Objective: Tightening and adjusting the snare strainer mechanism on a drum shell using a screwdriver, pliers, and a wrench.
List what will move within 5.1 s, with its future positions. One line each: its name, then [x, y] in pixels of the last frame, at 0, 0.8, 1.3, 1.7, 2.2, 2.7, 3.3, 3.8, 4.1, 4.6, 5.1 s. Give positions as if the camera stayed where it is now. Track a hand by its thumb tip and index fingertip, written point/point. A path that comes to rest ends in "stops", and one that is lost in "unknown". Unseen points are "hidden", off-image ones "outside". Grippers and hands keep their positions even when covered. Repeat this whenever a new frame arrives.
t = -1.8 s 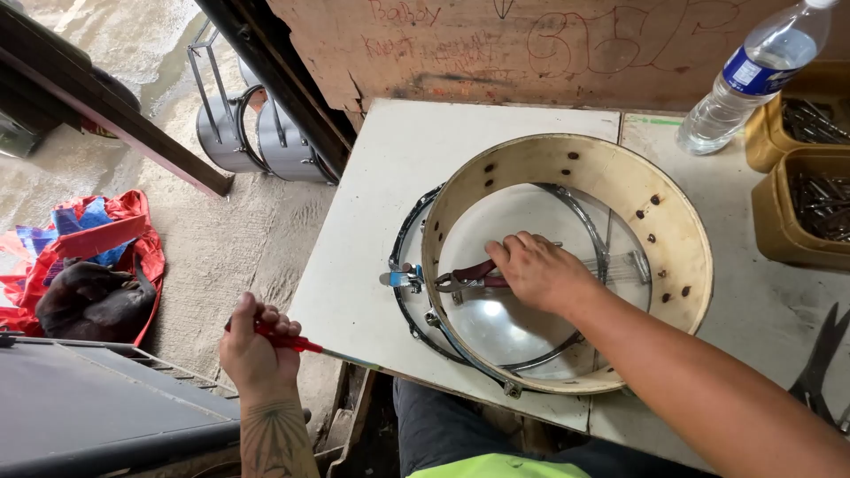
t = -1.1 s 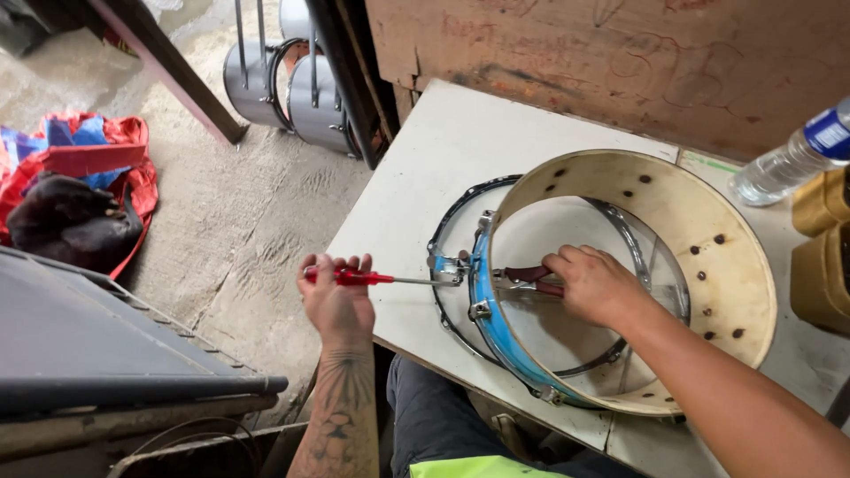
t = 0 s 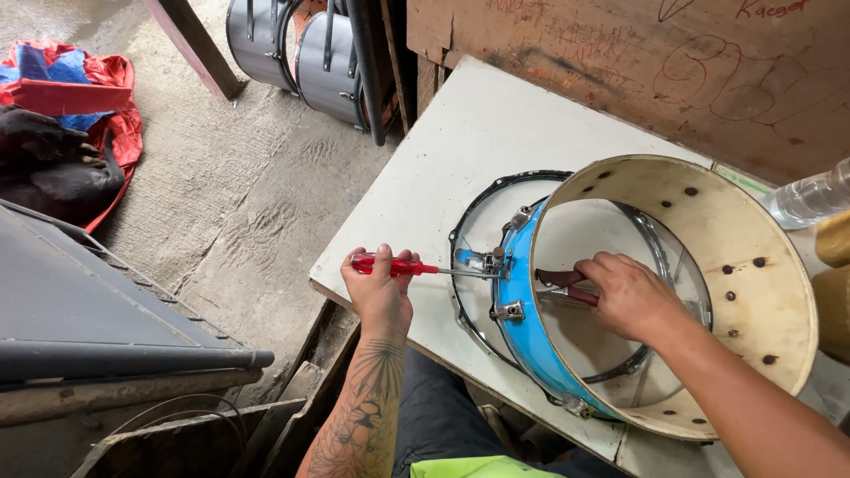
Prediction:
red-handled screwdriver: [425, 268] [426, 264] [429, 265] [428, 266] [428, 263] [430, 289] [424, 269] [425, 271] [426, 269] [426, 271] [426, 262]
left hand: [383, 245]/[359, 251] [354, 237]/[373, 248] [378, 240]/[376, 241] [379, 256]/[379, 234] [394, 236]/[383, 237] [419, 284]/[406, 271] [408, 265]/[394, 258] [407, 266]/[394, 260] [396, 247]/[392, 255] [400, 257]/[387, 281] [395, 244]/[380, 263]

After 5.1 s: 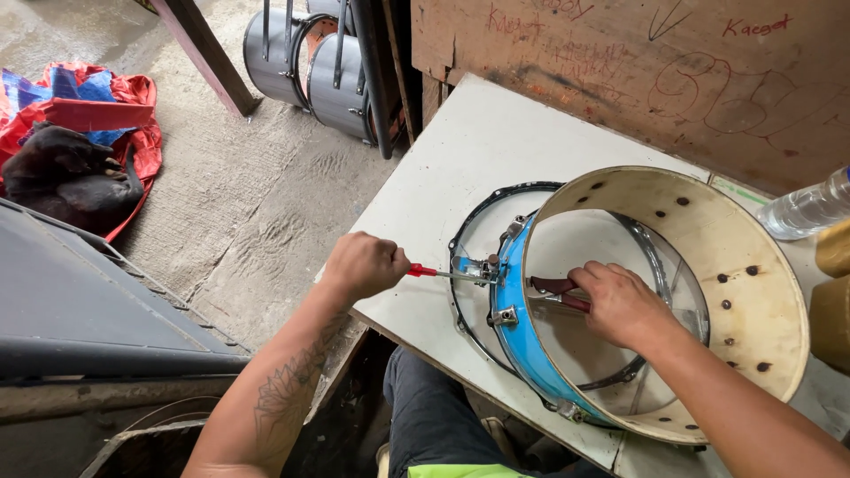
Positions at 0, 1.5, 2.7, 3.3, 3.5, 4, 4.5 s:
left hand: [396, 253]/[381, 271] [403, 252]/[392, 271] [398, 240]/[383, 259] [406, 248]/[389, 261] [407, 240]/[388, 261] [405, 250]/[399, 256] [406, 236]/[385, 259]

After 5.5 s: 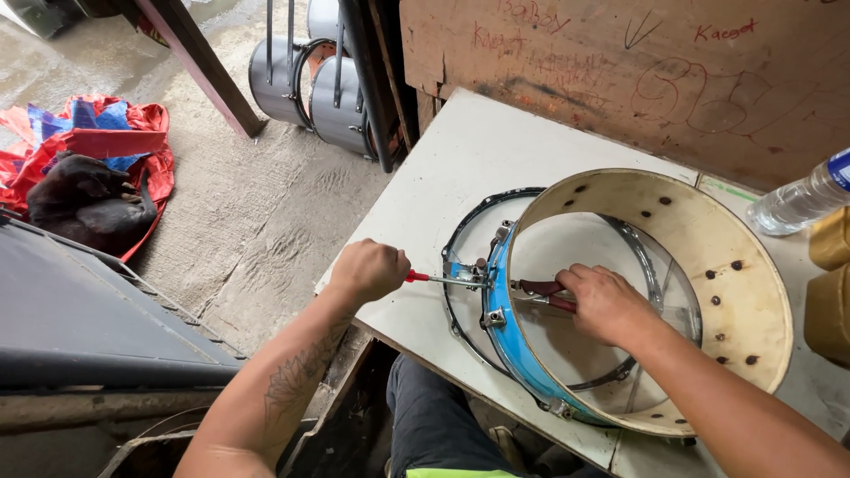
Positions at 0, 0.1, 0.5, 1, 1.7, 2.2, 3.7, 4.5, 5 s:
red-handled screwdriver: [418, 276] [418, 277] [419, 283] [418, 275] [406, 304] stops
left hand: [401, 259]/[391, 273] [397, 258]/[385, 272] [398, 268]/[393, 273] [395, 242]/[388, 258] [372, 279]/[368, 290] [371, 278]/[368, 290] [372, 273]/[369, 297] [372, 266]/[368, 292] [390, 289]/[378, 314]

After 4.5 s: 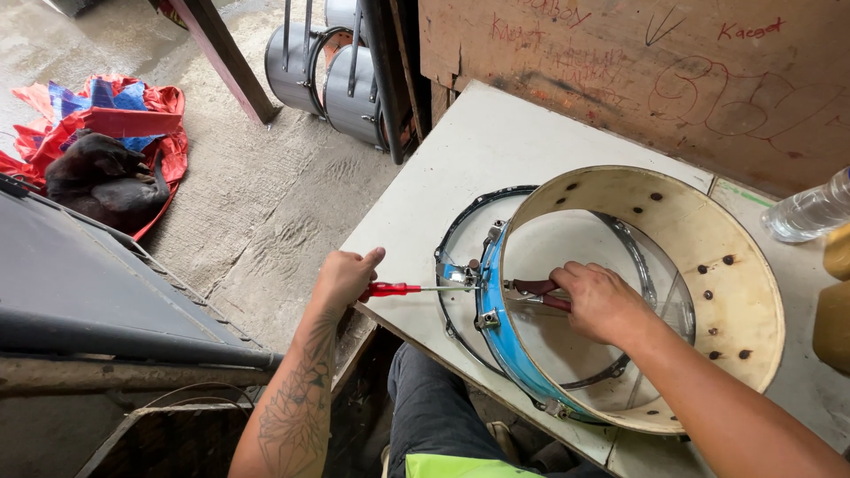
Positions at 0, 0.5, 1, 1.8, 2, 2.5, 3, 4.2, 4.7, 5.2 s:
left hand: [379, 252]/[374, 279] [396, 275]/[383, 299] [391, 258]/[380, 273] [389, 269]/[380, 286] [389, 258]/[380, 270] [393, 266]/[376, 276] [400, 267]/[385, 282] [421, 271]/[397, 293] [415, 281]/[392, 304] [414, 278]/[391, 302]

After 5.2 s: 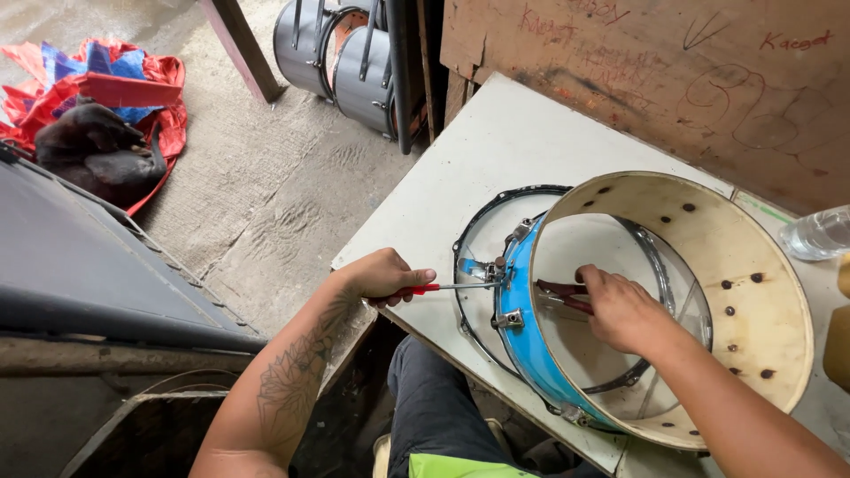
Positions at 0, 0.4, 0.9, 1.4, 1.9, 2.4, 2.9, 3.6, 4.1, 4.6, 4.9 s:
red-handled screwdriver: [429, 287] [398, 296] [384, 301] [380, 302] [383, 301] [385, 273] [379, 222] [346, 227] [346, 231] [355, 238] [388, 249]
left hand: [434, 276]/[409, 300] [396, 284]/[381, 316] [380, 289]/[368, 325] [378, 291]/[367, 327] [380, 290]/[371, 323] [373, 301]/[381, 296] [366, 266]/[359, 240] [330, 270]/[325, 255] [330, 273]/[325, 257] [335, 278]/[333, 263] [349, 265]/[342, 250]
right hand: [602, 321]/[587, 284] [598, 311]/[584, 295] [599, 307]/[580, 293] [603, 304]/[587, 297] [602, 300]/[599, 309] [616, 294]/[582, 257] [613, 293]/[589, 288] [616, 300]/[592, 310] [612, 301]/[584, 294] [607, 298]/[580, 291] [610, 311]/[587, 265]

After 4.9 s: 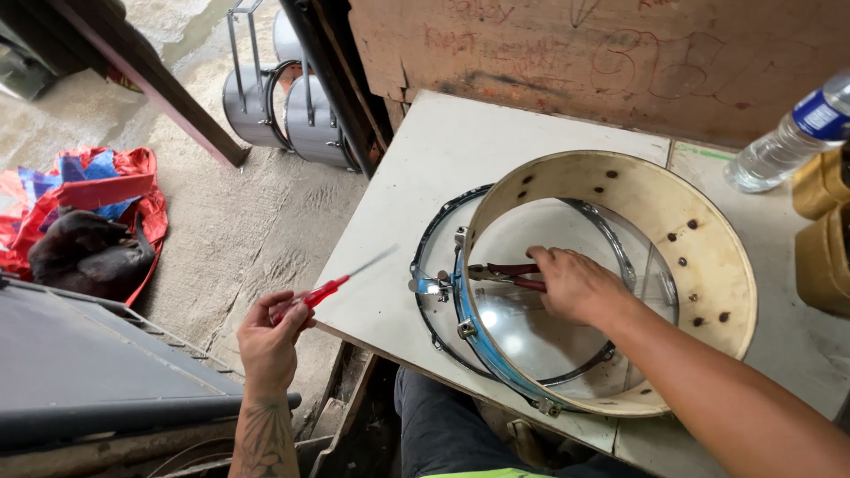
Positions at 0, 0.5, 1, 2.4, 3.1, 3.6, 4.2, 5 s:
red-handled screwdriver: [337, 283] [363, 260] [385, 258] [384, 259] [381, 256] [386, 263] stops
left hand: [302, 308]/[293, 295] [309, 243]/[304, 240] [340, 231]/[333, 232] [347, 231]/[340, 248] [338, 232]/[337, 236] [348, 242]/[351, 262] [352, 251]/[352, 260] [319, 239]/[328, 258]

